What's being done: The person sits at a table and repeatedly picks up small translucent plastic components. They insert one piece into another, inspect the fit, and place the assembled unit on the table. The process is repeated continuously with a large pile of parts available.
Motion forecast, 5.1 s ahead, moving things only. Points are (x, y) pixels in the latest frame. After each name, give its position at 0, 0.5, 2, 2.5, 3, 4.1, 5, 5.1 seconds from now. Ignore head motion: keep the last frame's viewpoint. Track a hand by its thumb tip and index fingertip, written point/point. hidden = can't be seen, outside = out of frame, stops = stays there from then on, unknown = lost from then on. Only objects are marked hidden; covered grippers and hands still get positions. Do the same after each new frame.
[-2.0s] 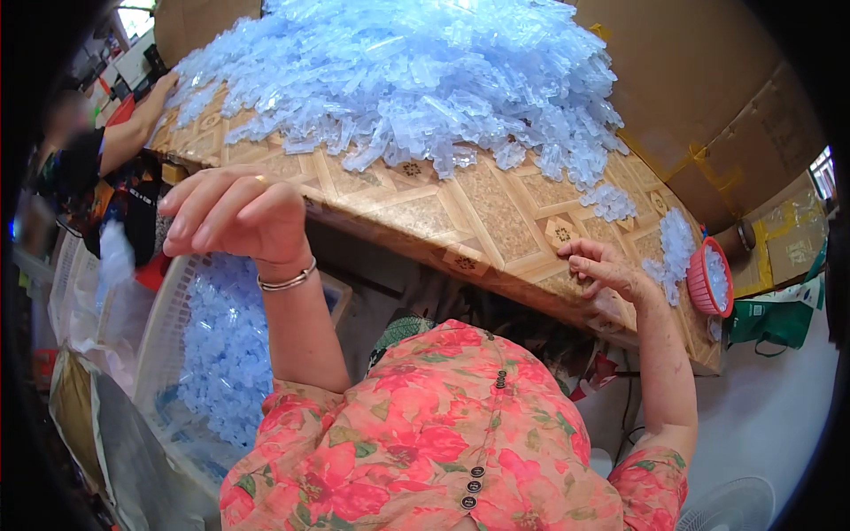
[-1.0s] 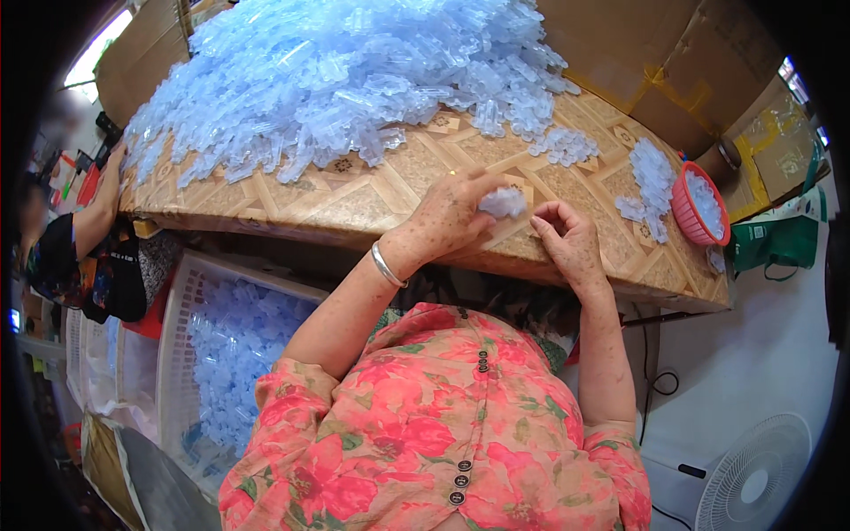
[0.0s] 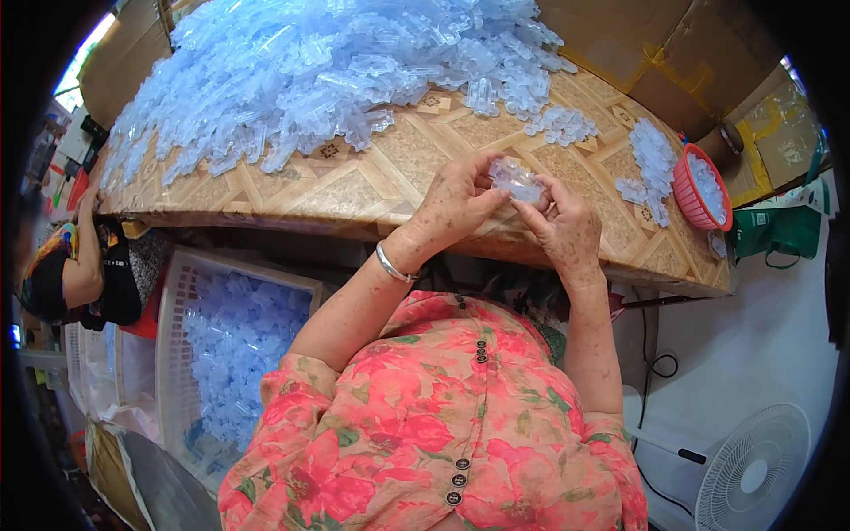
translucent blue plastic shell: (515, 181) (527, 199) (537, 191) (552, 198) (555, 206) (564, 212) (521, 205) (523, 203)
flat translucent plastic insert: (630, 190) (630, 190) (559, 197) (560, 205) hidden hidden hidden hidden
left hand: (503, 192)/(502, 157) (521, 208)/(527, 185) (540, 208)/(541, 176) (523, 185)/(547, 174) (538, 203)/(553, 177) (547, 206)/(566, 180) (510, 213)/(518, 192) (510, 209)/(515, 191)
right hand: (515, 206)/(535, 182) (528, 224)/(547, 188) (549, 214)/(583, 176) (537, 229)/(584, 179) (532, 235)/(579, 178) (524, 238)/(586, 186) (530, 220)/(531, 192) (529, 219)/(529, 190)

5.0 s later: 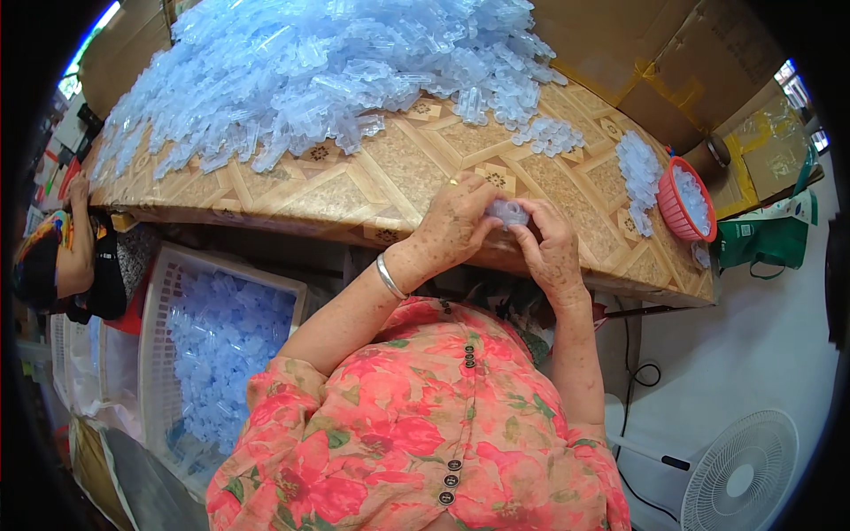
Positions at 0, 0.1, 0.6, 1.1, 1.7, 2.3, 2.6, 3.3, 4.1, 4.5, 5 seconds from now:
translucent blue plastic shell: (506, 212) (508, 210) (509, 209) (508, 207) (505, 206) (484, 215) (489, 212) (489, 210) (506, 202) stops
small round plastic cap: hidden hidden (549, 156) hidden hidden hidden (485, 156) (507, 181) (532, 211) (519, 201) hidden
left hand: (495, 220)/(503, 199) (495, 216)/(501, 198) (499, 216)/(502, 195) (499, 217)/(501, 193) (495, 215)/(501, 189) (474, 225)/(482, 199) (481, 221)/(487, 196) (482, 220)/(484, 194) (497, 212)/(498, 186) (500, 215)/(502, 189) (503, 215)/(504, 193)
right hand: (515, 228)/(516, 200) (514, 226)/(515, 198) (549, 162)/(553, 152) (562, 206)/(562, 211) (525, 203)/(511, 192) (503, 205)/(493, 186) (510, 200)/(502, 176) (495, 167)/(488, 157) (531, 216)/(529, 200) (523, 207)/(522, 190) (513, 205)/(516, 192)

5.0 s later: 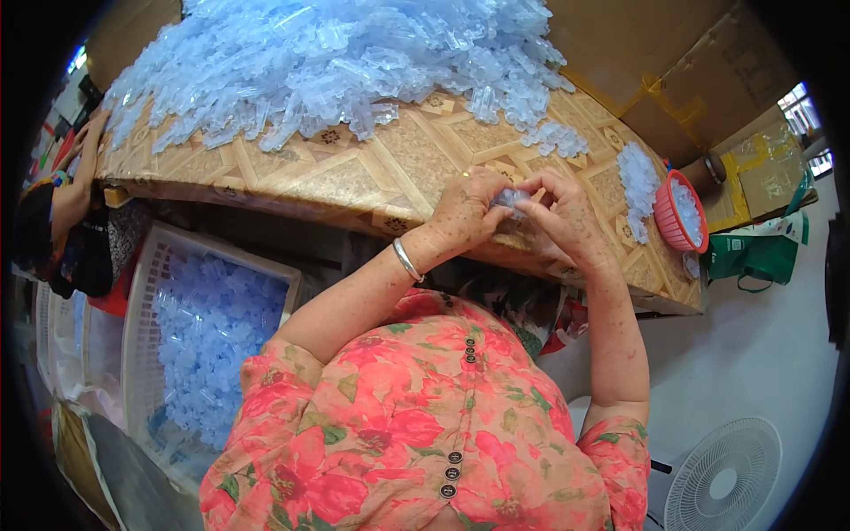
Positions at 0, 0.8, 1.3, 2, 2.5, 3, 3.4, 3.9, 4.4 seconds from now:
translucent blue plastic shell: (511, 199) (524, 211) (525, 216) (527, 226) (518, 217) hidden hidden hidden hidden
translucent blue plastic shell: hidden hidden hidden hidden hidden hidden (486, 105) (494, 118) (528, 195)
left hand: (509, 214)/(511, 193) (515, 219)/(518, 200) (514, 224)/(519, 204) (517, 236)/(524, 212) (503, 223)/(514, 200) (74, 318)/(52, 306) (499, 125)/(494, 99) (499, 137)/(503, 111) (526, 178)/(541, 176)
right hand: (521, 205)/(523, 193) (521, 202)/(525, 197) (524, 208)/(525, 205) (524, 222)/(527, 214) (537, 183)/(521, 191) (528, 181)/(516, 187) (526, 193)/(516, 191) (524, 198)/(514, 189) (534, 200)/(526, 186)

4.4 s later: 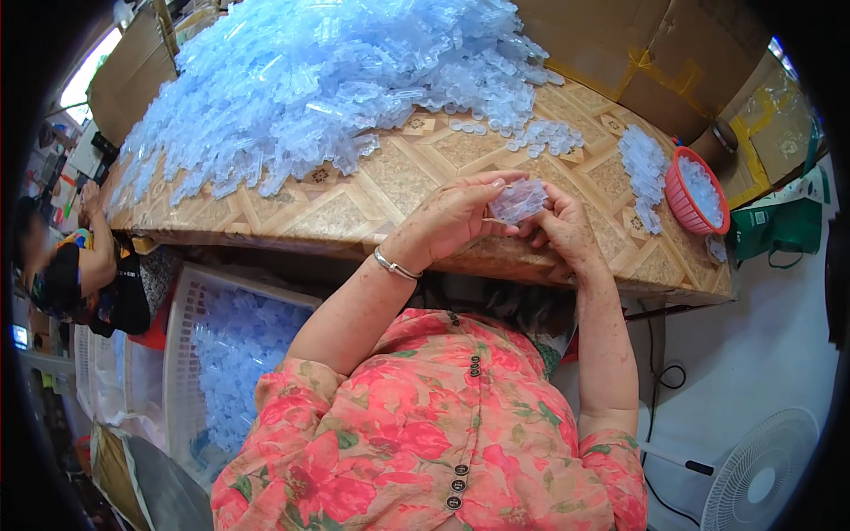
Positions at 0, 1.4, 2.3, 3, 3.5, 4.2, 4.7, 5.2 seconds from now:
translucent blue plastic shell: (517, 200) (522, 206) (538, 219) (543, 222) (539, 226) (539, 225) (543, 231) (516, 220)
flat translucent plastic insert: (648, 218) (611, 216) (544, 210) hidden hidden hidden hidden hidden
left hand: (504, 184)/(526, 179) (526, 220)/(526, 188) (517, 198)/(543, 191) (528, 210)/(554, 182) (536, 218)/(557, 183) (546, 258)/(568, 197) (539, 250)/(560, 210) (509, 231)/(514, 207)
right hand: (527, 204)/(518, 191) (611, 233)/(616, 226) (530, 258)/(544, 220) (520, 258)/(572, 193) (521, 257)/(565, 197) (520, 253)/(568, 200) (555, 245)/(573, 207) (526, 233)/(530, 210)

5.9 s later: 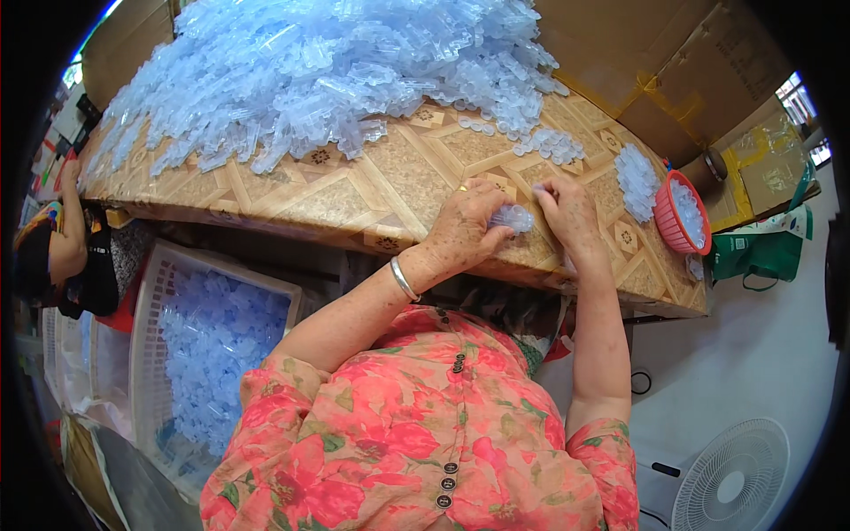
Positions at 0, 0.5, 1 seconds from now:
small round plastic cap: (539, 190) (552, 229) (522, 216)
right hand: (538, 190)/(541, 190) (559, 224)/(566, 225) (521, 222)/(525, 212)

